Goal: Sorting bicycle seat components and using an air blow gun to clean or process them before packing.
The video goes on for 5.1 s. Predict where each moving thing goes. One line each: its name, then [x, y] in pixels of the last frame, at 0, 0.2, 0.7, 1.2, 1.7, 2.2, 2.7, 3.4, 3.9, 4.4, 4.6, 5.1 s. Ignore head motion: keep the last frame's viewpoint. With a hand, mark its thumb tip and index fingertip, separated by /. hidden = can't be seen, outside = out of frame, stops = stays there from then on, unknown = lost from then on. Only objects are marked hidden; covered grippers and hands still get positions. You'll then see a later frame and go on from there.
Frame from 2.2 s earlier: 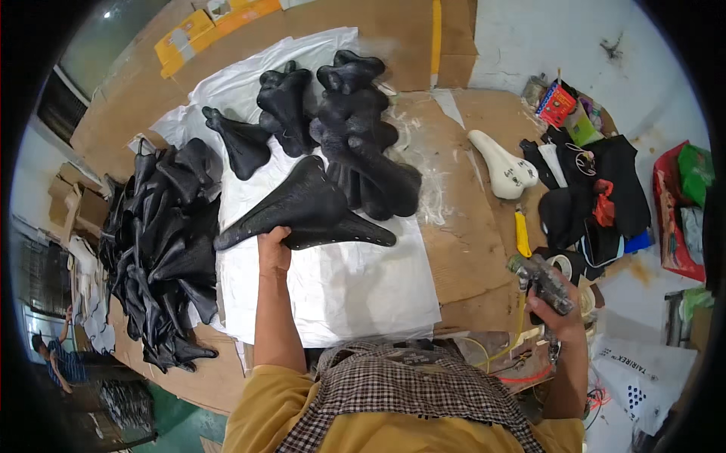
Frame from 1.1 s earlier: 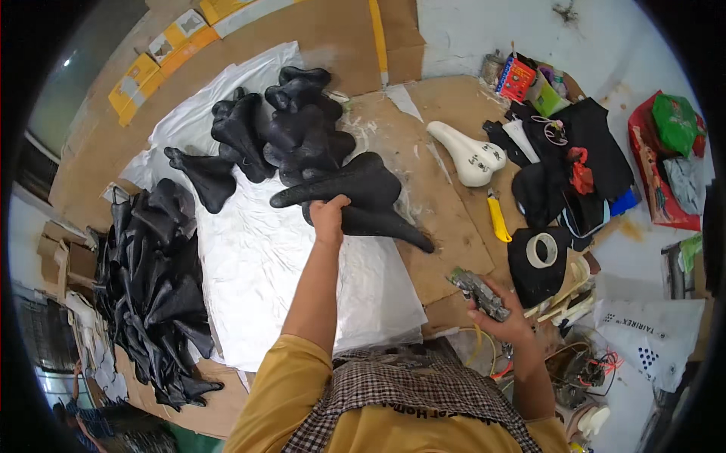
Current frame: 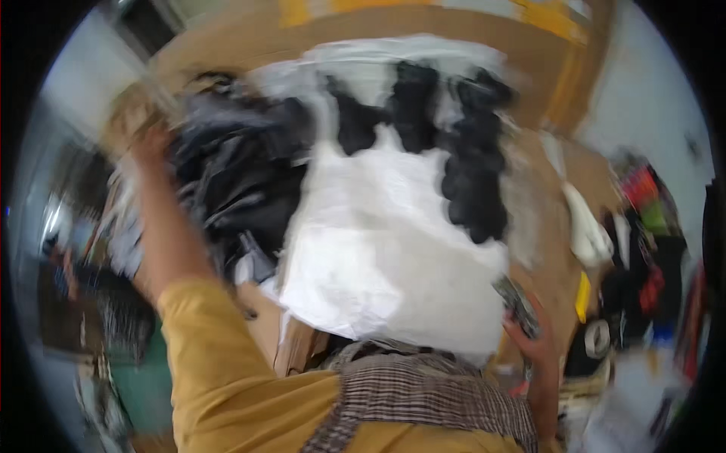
metal air spray gun: [517, 306] [550, 345] [590, 366] [601, 341] [576, 351] [560, 346] [562, 343] [563, 375] [535, 379] [534, 379] [534, 373] [529, 368]
bunch of black bicycle seat covers: [479, 206] [479, 206] [474, 190] [392, 169] [493, 207] [403, 173] [506, 208] [476, 168] [393, 184] [473, 204] [484, 214] [470, 184]
left hand: [124, 135]/[137, 129] [265, 171]/[265, 179] [466, 188]/[463, 172] [370, 173]/[371, 155] [496, 208]/[491, 198] [357, 154]/[358, 146] [502, 175]/[498, 172] [468, 161]/[464, 154] [375, 184]/[376, 170] [467, 198]/[467, 186] [486, 217]/[482, 201] [473, 195]/[462, 181]
right hand: [505, 326]/[514, 292] [531, 362]/[554, 327] [564, 380]/[586, 348] [583, 360]/[602, 320] [559, 367]/[578, 334] [543, 361]/[561, 330] [545, 360]/[562, 331] [547, 395]/[563, 361] [515, 396]/[543, 363] [513, 395]/[542, 362] [514, 390]/[542, 359] [509, 386]/[537, 355]

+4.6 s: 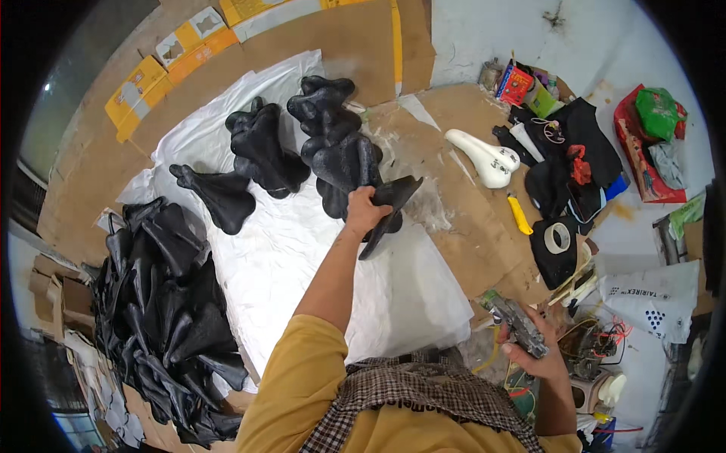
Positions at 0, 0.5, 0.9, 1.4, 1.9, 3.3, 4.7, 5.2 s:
metal air spray gun: [514, 323] [507, 321] [512, 293] [492, 303] [509, 265] [463, 286] [491, 226] [461, 276]
bunch of black bicycle seat covers: [386, 204] [358, 186] [300, 235] [334, 182] [279, 212] [95, 229] hidden hidden
bunch of black bicycle seat covers: hidden hidden hidden hidden hidden [328, 192] [256, 162] [359, 173]
left hand: [387, 209]/[375, 198] [363, 198]/[348, 190] [289, 242]/[284, 223] [319, 175]/[318, 164] [265, 224]/[260, 202] [60, 281]/[73, 276] [231, 187]/[227, 169] [356, 177]/[351, 161]
right hand: [506, 348]/[514, 306] [499, 347]/[507, 305] [497, 318]/[501, 278] [485, 326]/[488, 287] [497, 294]/[501, 244] [459, 311]/[455, 271] [476, 257]/[479, 218] [454, 300]/[456, 265]

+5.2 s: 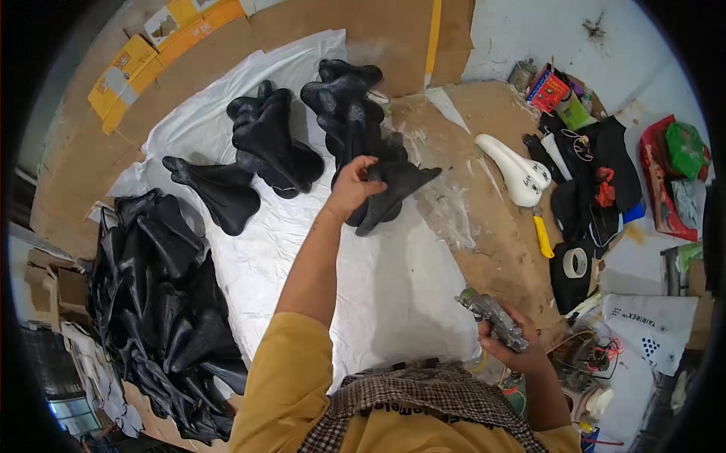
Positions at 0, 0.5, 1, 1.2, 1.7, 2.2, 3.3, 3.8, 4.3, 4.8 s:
metal air spray gun: [493, 319] [526, 298] [519, 297] [525, 284] [533, 268] [511, 254] [426, 283] [462, 247] hidden hidden
bunch of black bicycle seat covers: [391, 187] [291, 198] [377, 170] [372, 180] [359, 178] [321, 191] [83, 270] hidden hidden hidden
left hand: [385, 186]/[379, 167] [267, 197]/[260, 177] [369, 160]/[365, 143] [359, 178]/[347, 154] [326, 175]/[322, 156] [292, 206]/[283, 177] [52, 301]/[59, 304] [312, 405]/[314, 403] [426, 444]/[425, 442] outside
right hand: [484, 344]/[489, 305] [506, 324]/[511, 288] [507, 321]/[515, 283] [514, 305]/[522, 269] [520, 294]/[525, 253] [499, 282]/[504, 239] [425, 308]/[419, 275] [459, 269]/[458, 233] [372, 347]/[349, 340] [395, 432]/[386, 428]

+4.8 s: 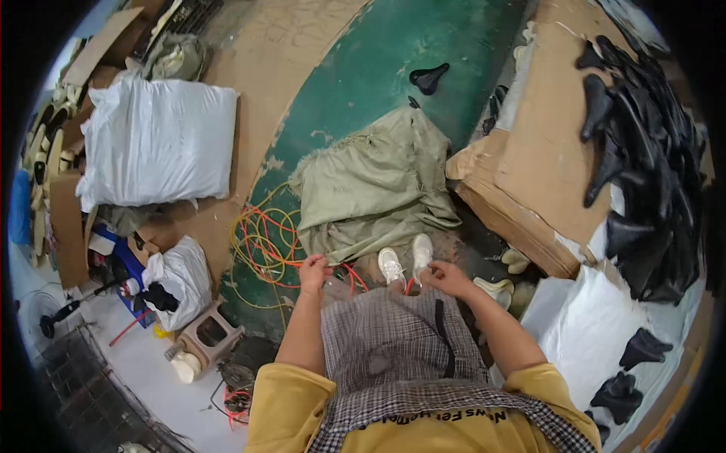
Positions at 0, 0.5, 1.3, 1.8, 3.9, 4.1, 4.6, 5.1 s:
green woven sack: [374, 183] [374, 183] [363, 176] [373, 181] [388, 181] [387, 181] [379, 174] [383, 159]
short stack of black bicycle seat covers: hidden hidden hidden [368, 176] [411, 192] [411, 193] [404, 200] [366, 230]
left hand: [327, 259]/[325, 255] [332, 229]/[340, 235] [315, 197]/[305, 189] [295, 130]/[302, 121] [395, 190]/[388, 185] [399, 190]/[392, 184] [363, 183]/[369, 182] [337, 249]/[348, 250]
right hand: [429, 280]/[432, 263] [421, 191]/[443, 184] [429, 120]/[440, 110] [392, 163]/[393, 160] [422, 142]/[426, 138] [423, 146]/[427, 140] [402, 164]/[408, 154] [396, 244]/[402, 224]

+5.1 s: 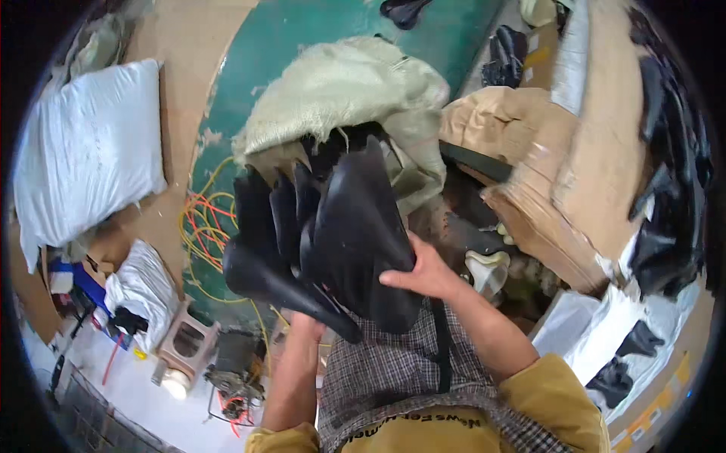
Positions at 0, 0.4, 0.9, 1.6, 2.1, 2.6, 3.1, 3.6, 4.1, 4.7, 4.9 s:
green woven sack: [346, 102] [346, 102] [346, 102] [346, 102] [346, 102] [346, 102] [346, 102] [346, 102] [300, 146] [299, 156] [299, 156]
short stack of black bicycle seat covers: [335, 238] [530, 292] [642, 367] [622, 350] [622, 356] [622, 356] [622, 356] hidden hidden hidden hidden
single black bicycle seat cover: [278, 289] [289, 324] [686, 318] [665, 316] [624, 394] [585, 407] hidden hidden hidden hidden hidden
long stack of black bicycle seat covers: hidden hidden hidden hidden hidden hidden hidden hidden [327, 124] [312, 155] [311, 161]
left hand: [297, 273]/[313, 270] [432, 299]/[448, 297] [667, 342]/[660, 346] [667, 315]/[660, 316] [625, 390]/[618, 392] [608, 371]/[603, 361] [381, 295]/[381, 295] [334, 201]/[334, 196] [226, 128]/[219, 126] [286, 183]/[287, 184] [282, 177]/[274, 178]
right hand: [384, 279]/[389, 236] [499, 437]/[565, 373] [632, 396]/[625, 405] [616, 340]/[607, 363] [611, 406]/[622, 410] [588, 422]/[584, 421] [577, 374]/[588, 357] [369, 177]/[368, 167] [333, 65]/[329, 58] [335, 128]/[334, 109] [330, 133]/[328, 117]

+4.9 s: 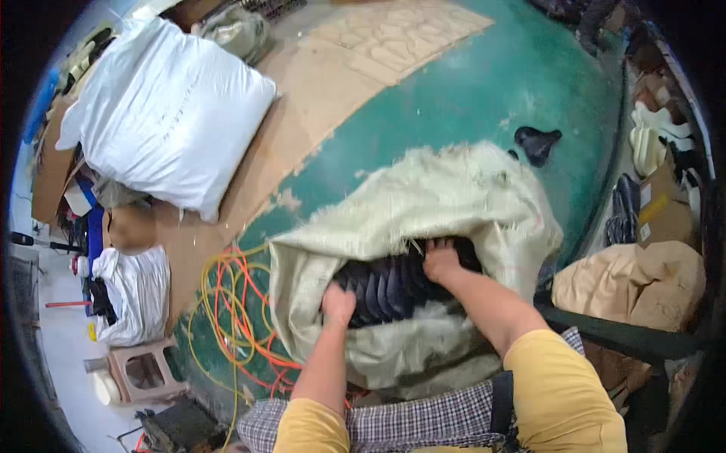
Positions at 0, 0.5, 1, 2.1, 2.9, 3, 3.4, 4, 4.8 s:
green woven sack: [414, 260] [414, 260] [414, 260] [405, 269] [397, 295] [378, 299] [371, 301] [367, 315] [364, 325]
long stack of black bicycle seat covers: [391, 285] [380, 297] [402, 319] [411, 311] [416, 318] [401, 300] [405, 282] [395, 269] [391, 269]
left hand: [347, 288]/[337, 283] [337, 295]/[324, 297] [359, 326]/[356, 329] [343, 332]/[348, 329] [345, 343]/[348, 341] [319, 328]/[325, 324] [360, 351]/[321, 314] [335, 344]/[327, 313] [326, 348]/[330, 336]
right hand: [427, 261]/[430, 240] [429, 269]/[436, 249] [445, 285]/[448, 268] [443, 269]/[454, 239] [471, 251]/[466, 264] [457, 239]/[448, 256] [455, 223]/[442, 243] [441, 214]/[428, 232] [432, 214]/[421, 231]

